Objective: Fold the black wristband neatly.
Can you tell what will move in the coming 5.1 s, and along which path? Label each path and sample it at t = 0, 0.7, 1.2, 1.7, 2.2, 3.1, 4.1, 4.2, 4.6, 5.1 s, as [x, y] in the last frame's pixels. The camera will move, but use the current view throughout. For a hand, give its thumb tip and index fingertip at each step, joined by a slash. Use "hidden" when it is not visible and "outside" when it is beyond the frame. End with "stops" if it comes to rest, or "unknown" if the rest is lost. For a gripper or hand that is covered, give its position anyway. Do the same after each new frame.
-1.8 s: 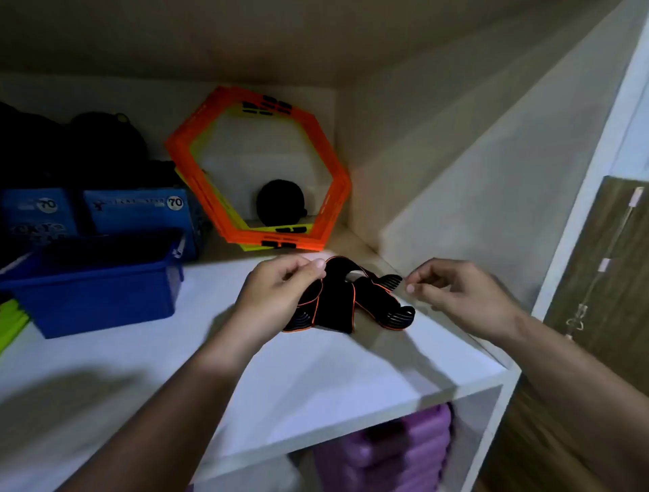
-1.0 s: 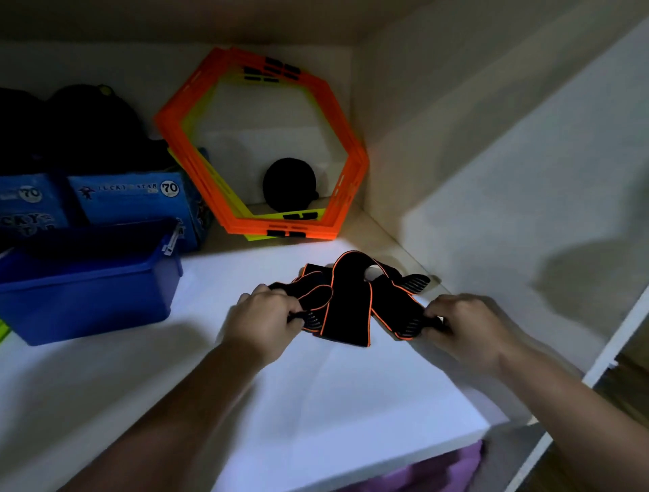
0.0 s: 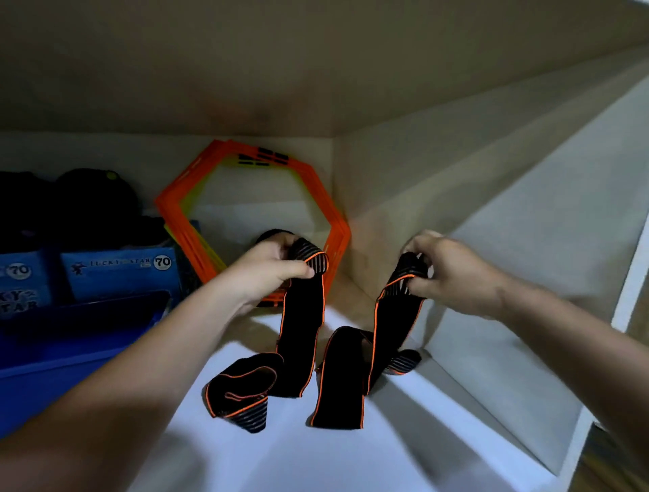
black wristband with orange trim: [301, 325] [339, 318] [347, 304] [358, 271] [368, 294] [380, 301] [160, 485] [163, 487] outside [187, 470]
black wristband with orange trim: [393, 320] [376, 314] [379, 305] [367, 272] [392, 291] [403, 295] [183, 475] [187, 477] [154, 486] [201, 464]
black wristband with orange trim: [241, 391] [241, 391] [241, 391] [241, 391] [241, 391] [241, 391] [241, 391] [241, 391] [243, 409] [300, 373]
left hand: [314, 274]/[314, 255] [369, 203]/[370, 216] [368, 208]/[375, 174] [361, 172]/[394, 170] [393, 208]/[411, 207] [398, 364]/[401, 359] outside outside outside/[128, 477] outside/[193, 457]
right hand: [408, 288]/[401, 269] [371, 215]/[393, 218] [365, 180]/[387, 180] [363, 135]/[377, 140] [388, 155]/[399, 159] [403, 157]/[411, 163] [192, 341]/[211, 336] [196, 350]/[212, 345] [189, 395]/[203, 367] [292, 385]/[301, 359]

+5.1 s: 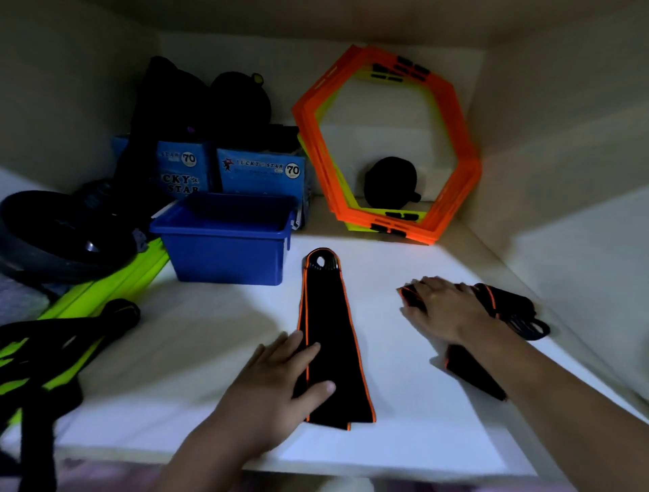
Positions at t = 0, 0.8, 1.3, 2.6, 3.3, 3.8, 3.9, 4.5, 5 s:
black wristband with orange trim: [322, 340] [331, 337] [333, 333] [341, 326] [341, 320] [350, 338] [349, 336] [341, 328] [343, 339]
black wristband with orange trim: [334, 340] [336, 339] [336, 335] [343, 328] [343, 322] [354, 341] [353, 340] [343, 331] [345, 341]
black wristband with orange trim: [414, 297] [441, 301] stops
left hand: [336, 381]/[325, 333] [291, 394]/[305, 379] [295, 393]/[334, 360] [321, 348]/[320, 343] [319, 357]/[341, 344] [334, 354]/[326, 368] [333, 345]/[315, 370] [322, 374]/[344, 334] [325, 336]/[326, 339]
right hand: [407, 305]/[414, 285] [381, 393]/[358, 350] [378, 414]/[343, 364] [357, 355]/[363, 344] [365, 392]/[353, 342] [377, 358]/[387, 377] [374, 349]/[393, 376] [379, 351]/[356, 334] [368, 346]/[380, 362]

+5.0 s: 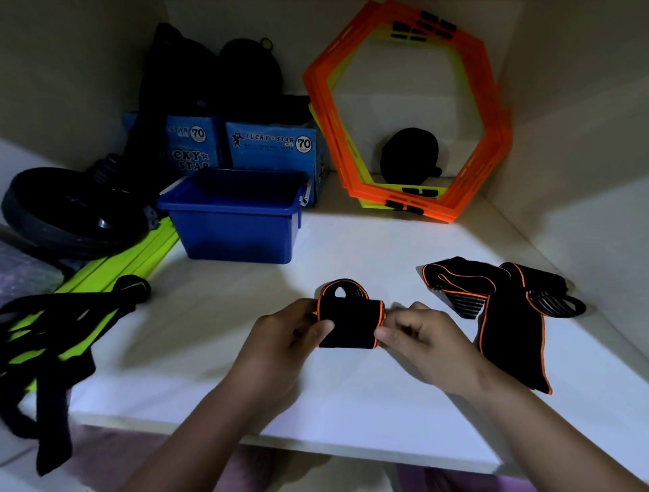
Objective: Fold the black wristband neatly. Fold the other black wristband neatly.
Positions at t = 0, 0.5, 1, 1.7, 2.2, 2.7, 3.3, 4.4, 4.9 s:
black wristband with orange trim: [349, 320] [349, 314] [347, 312] [578, 312] outside outside outside outside outside
black wristband with orange trim: [351, 322] [350, 314] [347, 312] [580, 312] outside outside outside outside outside
black wristband with orange trim: [456, 283] [456, 283] [456, 283] [456, 283] [456, 283] [456, 283] [456, 283] [464, 261] [437, 233]
black wristband with orange trim: [515, 317] [515, 317] [515, 317] [515, 317] [515, 317] [515, 317] [515, 317] [547, 302] [532, 247]
left hand: [330, 315]/[332, 319] [333, 293]/[314, 324] [323, 303]/[314, 325] [494, 304]/[491, 319] [644, 394]/outside outside outside [489, 230]/[471, 243] [478, 108]/[490, 106]
right hand: [375, 327]/[388, 343] [373, 314]/[374, 327] [375, 308]/[381, 330] [569, 317]/[566, 340] outside outside outside [558, 225]/[569, 234] [597, 137]/[589, 125]

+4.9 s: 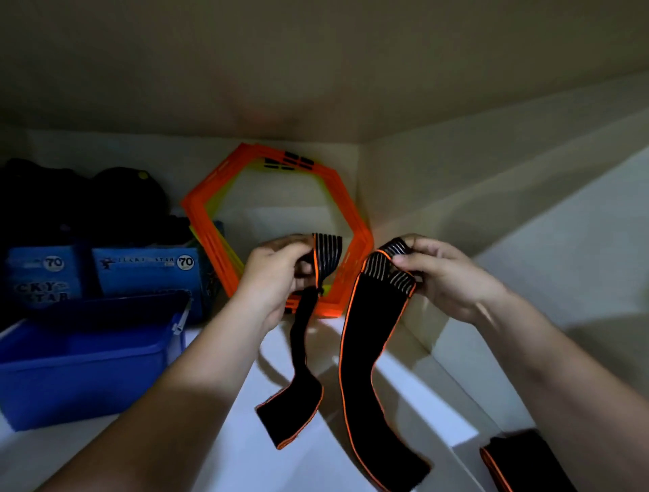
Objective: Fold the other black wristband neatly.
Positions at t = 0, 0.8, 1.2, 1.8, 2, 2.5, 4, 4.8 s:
black wristband with orange trim: [302, 350] [292, 312] [293, 322] [278, 315] [273, 315] [279, 315] [285, 348] [268, 456]
black wristband with orange trim: [367, 360] [343, 321] [314, 319] [300, 312] [285, 312] [293, 313] [306, 346] [290, 458]
left hand: [311, 244]/[318, 244] [297, 184]/[291, 190] [307, 193]/[312, 182] [276, 201]/[294, 197] [278, 209]/[295, 196] [268, 199]/[286, 185] [293, 414]/[306, 396] outside/[275, 437]
right hand: [392, 264]/[387, 254] [317, 199]/[360, 223] [306, 187]/[320, 173] [294, 206]/[309, 189] [290, 209]/[302, 186] [286, 209]/[297, 198] [318, 182]/[323, 188] [295, 348]/[305, 351]

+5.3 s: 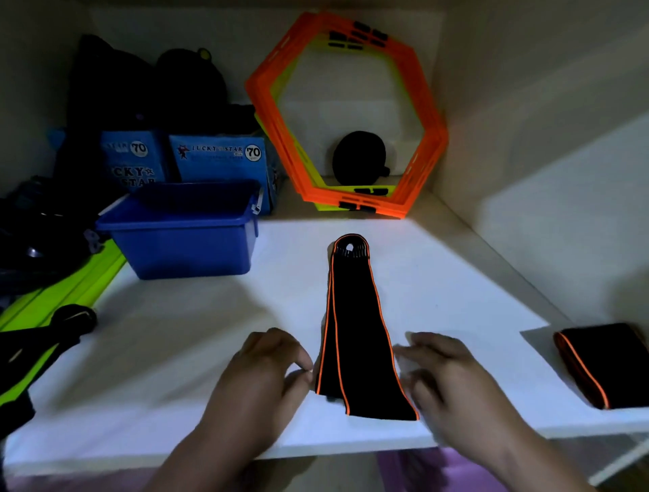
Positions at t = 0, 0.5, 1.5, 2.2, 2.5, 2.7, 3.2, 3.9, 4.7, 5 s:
black wristband with orange trim: [333, 330] [351, 337] [351, 307] [347, 299] [349, 307] [352, 304] [349, 301] [353, 309] [349, 301] [354, 298]
black wristband with orange trim: [361, 333] [356, 337] [353, 309] [349, 301] [352, 310] [355, 308] [350, 303] [355, 312] [350, 302] [355, 298]
left hand: [305, 380]/[307, 378] [312, 385]/[329, 328] [334, 335]/[324, 343] [339, 344]/[343, 341] [342, 350]/[349, 331] [338, 315]/[329, 330] [336, 308]/[328, 293] [336, 329]/[334, 326] [335, 295]/[336, 293] [339, 313]/[340, 294]
right hand: [418, 382]/[395, 359] [406, 388]/[382, 334] [373, 330]/[398, 351] [375, 366]/[363, 333] [382, 336]/[372, 328] [376, 315]/[377, 324] [367, 306]/[381, 302] [380, 340]/[368, 324] [372, 298]/[365, 297] [361, 329]/[354, 290]

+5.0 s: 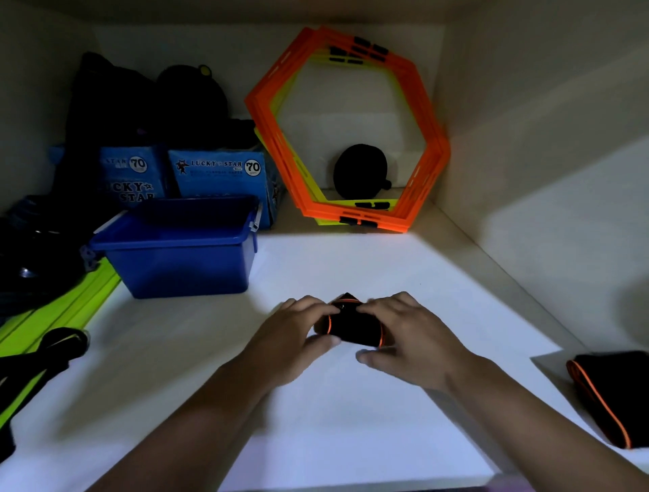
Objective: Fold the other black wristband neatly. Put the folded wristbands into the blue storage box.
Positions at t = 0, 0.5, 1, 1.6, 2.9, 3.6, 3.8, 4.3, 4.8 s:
black wristband with orange trim: [354, 322] [361, 313] [377, 302] [400, 290] [557, 318] [531, 312] [569, 320] hidden hidden
black wristband with orange trim: [355, 322] [362, 313] [378, 302] [401, 290] [557, 318] [531, 312] [569, 320] hidden hidden
left hand: [338, 338]/[340, 316] [353, 326]/[350, 305] [363, 298]/[363, 277] [413, 288]/[418, 291] [538, 333]/[538, 296] [472, 319]/[484, 278] [399, 297]/[411, 265] [190, 266]/[185, 238] [112, 254]/[105, 240]
right hand: [362, 354]/[354, 312] [362, 315]/[355, 319] [378, 319]/[352, 311] [418, 336]/[425, 292] [556, 337]/[550, 325] [508, 319]/[511, 306] [427, 300]/[429, 282] [231, 268]/[240, 221] [228, 239]/[235, 238]

